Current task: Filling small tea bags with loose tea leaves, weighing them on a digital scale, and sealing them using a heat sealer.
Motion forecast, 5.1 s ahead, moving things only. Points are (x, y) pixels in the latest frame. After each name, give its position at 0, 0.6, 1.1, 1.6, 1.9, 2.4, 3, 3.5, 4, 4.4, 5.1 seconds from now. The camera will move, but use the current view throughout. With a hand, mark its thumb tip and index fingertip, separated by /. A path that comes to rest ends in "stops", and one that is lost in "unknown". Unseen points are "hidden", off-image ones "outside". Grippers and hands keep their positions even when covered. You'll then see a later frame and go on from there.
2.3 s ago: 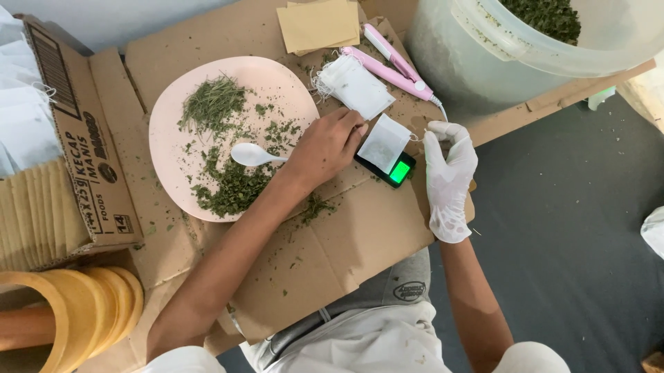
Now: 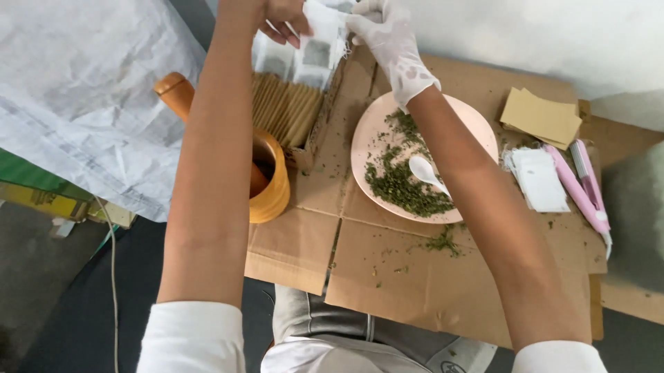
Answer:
filled white tea bag: (325, 21) (311, 46) (313, 47) (318, 45) (316, 42) (318, 41) (314, 45) (314, 46) (314, 42) (326, 49) (326, 49)
right hand: (345, 23)/(350, 19) (326, 57)/(327, 43) (329, 40)/(334, 46) (329, 48)/(334, 50) (337, 42)/(336, 47) (339, 45)/(329, 46) (313, 67)/(317, 89) (309, 54)/(315, 93) (320, 43)/(320, 68) (353, 39)/(341, 36) (543, 153)/(538, 153)

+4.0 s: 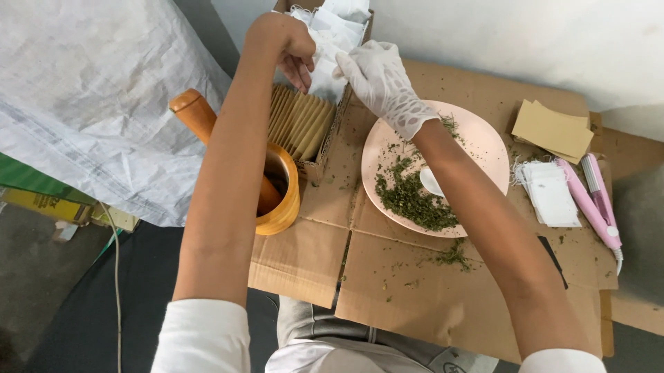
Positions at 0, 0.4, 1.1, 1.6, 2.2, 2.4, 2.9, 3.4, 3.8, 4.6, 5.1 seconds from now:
filled white tea bag: (330, 54) (342, 61) stops
white drawstring tea bag: (553, 194) (553, 194) (553, 194) (564, 199) (619, 203) (626, 203) (589, 200) (603, 195) (633, 194) (471, 155) (462, 167)
left hand: (311, 57)/(311, 72) (334, 9)/outside (580, 132)/(559, 143) (555, 178)/(562, 182) (572, 174)/(583, 167) (617, 183)/(610, 172) (573, 173)/(580, 179) (592, 164)/(607, 173) (631, 180)/(590, 181) (462, 145)/(445, 134) (454, 159)/(448, 163)
right hand: (338, 57)/(336, 81) (373, 55)/(360, 51) (564, 173)/(558, 172) (544, 219)/(564, 211) (644, 217)/(647, 202) (655, 219)/(657, 207) (578, 206)/(594, 198) (567, 213)/(606, 190) (612, 209)/(608, 217) (463, 166)/(477, 152) (462, 173)/(493, 149)

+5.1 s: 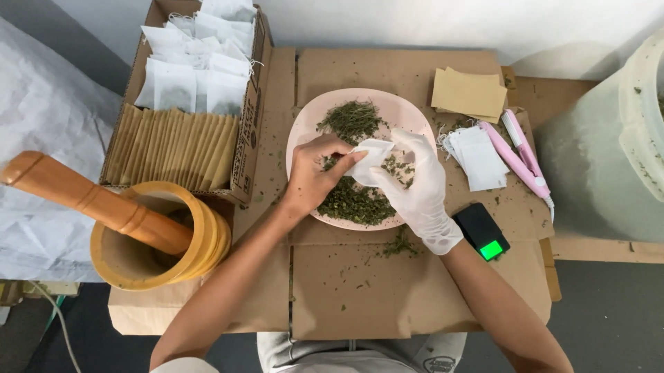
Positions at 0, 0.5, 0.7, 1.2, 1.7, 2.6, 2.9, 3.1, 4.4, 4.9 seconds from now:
white drawstring tea bag: (371, 159) (367, 165) (368, 159) (363, 168) (364, 137) (358, 163) (364, 155) (368, 159) (323, 131) (321, 129)
white plastic spoon: (375, 180) (375, 180) (375, 180) (375, 180) (375, 180) (375, 180) (375, 180) (375, 180) (381, 175) (346, 141)
left hand: (362, 152)/(358, 157) (365, 162)/(361, 160) (367, 160)/(368, 154) (365, 159)/(373, 158) (369, 168)/(371, 159) (359, 146)/(360, 151) (365, 157)/(360, 137) (380, 184)/(372, 131) (336, 142)/(327, 108) (331, 141)/(324, 109)
right hand: (373, 164)/(395, 133) (373, 168)/(379, 159) (371, 166)/(378, 160) (363, 178)/(364, 161) (374, 160)/(362, 166) (365, 171)/(359, 168) (377, 159)/(379, 159) (383, 157)/(378, 163) (387, 176)/(394, 175) (348, 145)/(351, 147)

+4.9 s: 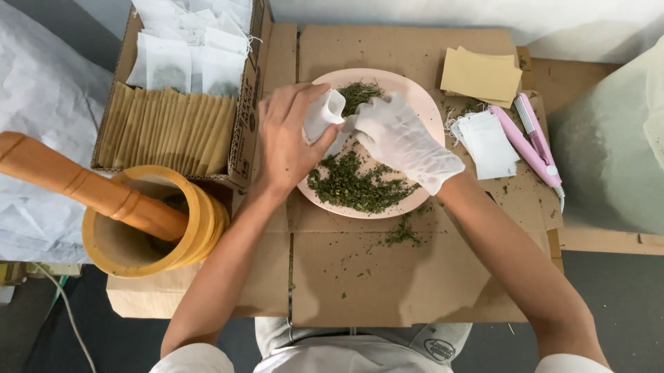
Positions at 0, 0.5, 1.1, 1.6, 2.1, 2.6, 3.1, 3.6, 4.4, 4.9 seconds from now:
white drawstring tea bag: (324, 113) (328, 118) (328, 116) (328, 117) (334, 122) (334, 124) (333, 125) (340, 130) (364, 154) (370, 155)
white plastic spoon: (350, 126) (378, 160) (346, 192) (341, 169) (394, 146) (404, 152) (434, 134) (396, 156) (422, 145) (403, 165)
left hand: (334, 126)/(327, 91) (340, 128)/(331, 93) (338, 129)/(329, 93) (339, 130)/(329, 93) (344, 137)/(337, 98) (344, 138)/(338, 101) (343, 136)/(335, 101) (349, 146)/(347, 105) (371, 170)/(373, 130) (370, 168)/(375, 134)
right hand: (353, 130)/(355, 132) (391, 163)/(394, 171) (358, 190)/(366, 196) (347, 172)/(347, 178) (410, 160)/(411, 151) (423, 156)/(427, 141) (472, 115)/(468, 124) (427, 133)/(418, 139) (484, 127)/(463, 138) (425, 167)/(415, 182)

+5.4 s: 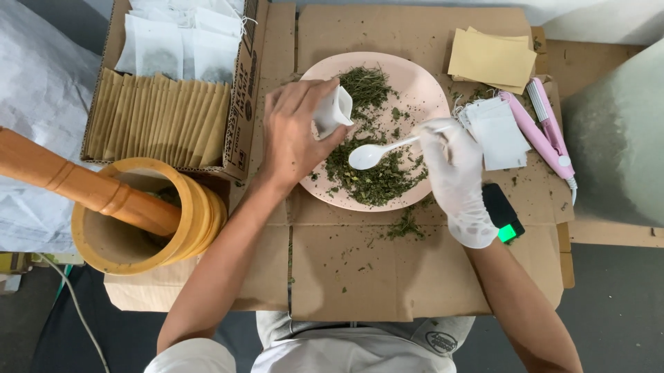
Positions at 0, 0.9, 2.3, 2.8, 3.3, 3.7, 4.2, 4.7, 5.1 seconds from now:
white drawstring tea bag: (332, 111) (332, 112) (361, 137) (368, 140) (361, 134) (357, 129) (318, 101) (331, 109) (340, 115)
white plastic spoon: (390, 147) (414, 139) (427, 131) (401, 154) (392, 145) (414, 133) (382, 138) (415, 148) (410, 141)
left hand: (341, 126)/(335, 84) (342, 128)/(336, 84) (368, 155)/(370, 111) (370, 158)/(376, 117) (372, 151)/(367, 104) (358, 140)/(357, 113) (330, 114)/(312, 84) (343, 121)/(328, 84) (351, 134)/(340, 93)
right hand: (429, 130)/(417, 132) (457, 115)/(443, 122) (494, 120)/(476, 128) (424, 156)/(415, 162) (415, 153)/(413, 152) (464, 130)/(449, 133) (419, 133)/(408, 130) (445, 120)/(433, 130) (452, 116)/(435, 122)

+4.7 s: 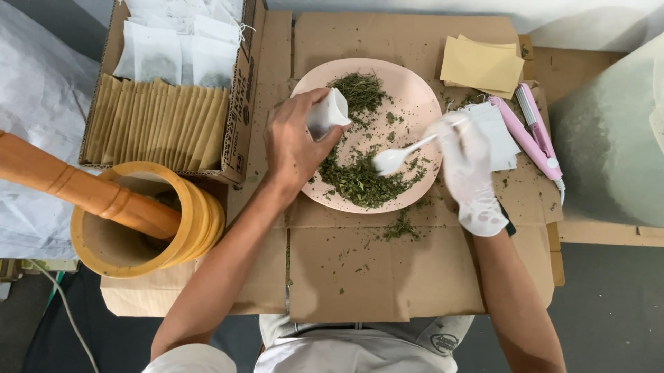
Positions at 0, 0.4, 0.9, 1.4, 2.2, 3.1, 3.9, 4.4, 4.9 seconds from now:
white drawstring tea bag: (328, 113) (336, 119) (355, 138) (352, 134) (323, 109) (328, 111) (333, 116) (351, 136) (356, 141)
white plastic spoon: (410, 150) (405, 144) (428, 128) (390, 148) (400, 155) (413, 131) (387, 155) (429, 129) (393, 149)
left hand: (340, 125)/(325, 89) (347, 137)/(336, 97) (360, 153)/(359, 115) (357, 148)/(355, 113) (333, 122)/(320, 86) (339, 125)/(326, 87) (342, 133)/(331, 92) (357, 149)/(355, 110) (360, 154)/(358, 116)
right hand: (438, 124)/(426, 133) (444, 120)/(429, 125) (489, 117)/(470, 120) (414, 158)/(402, 158) (435, 136)/(420, 145) (446, 127)/(431, 129) (421, 135)/(409, 140) (489, 119)/(470, 127) (420, 158)/(409, 162)

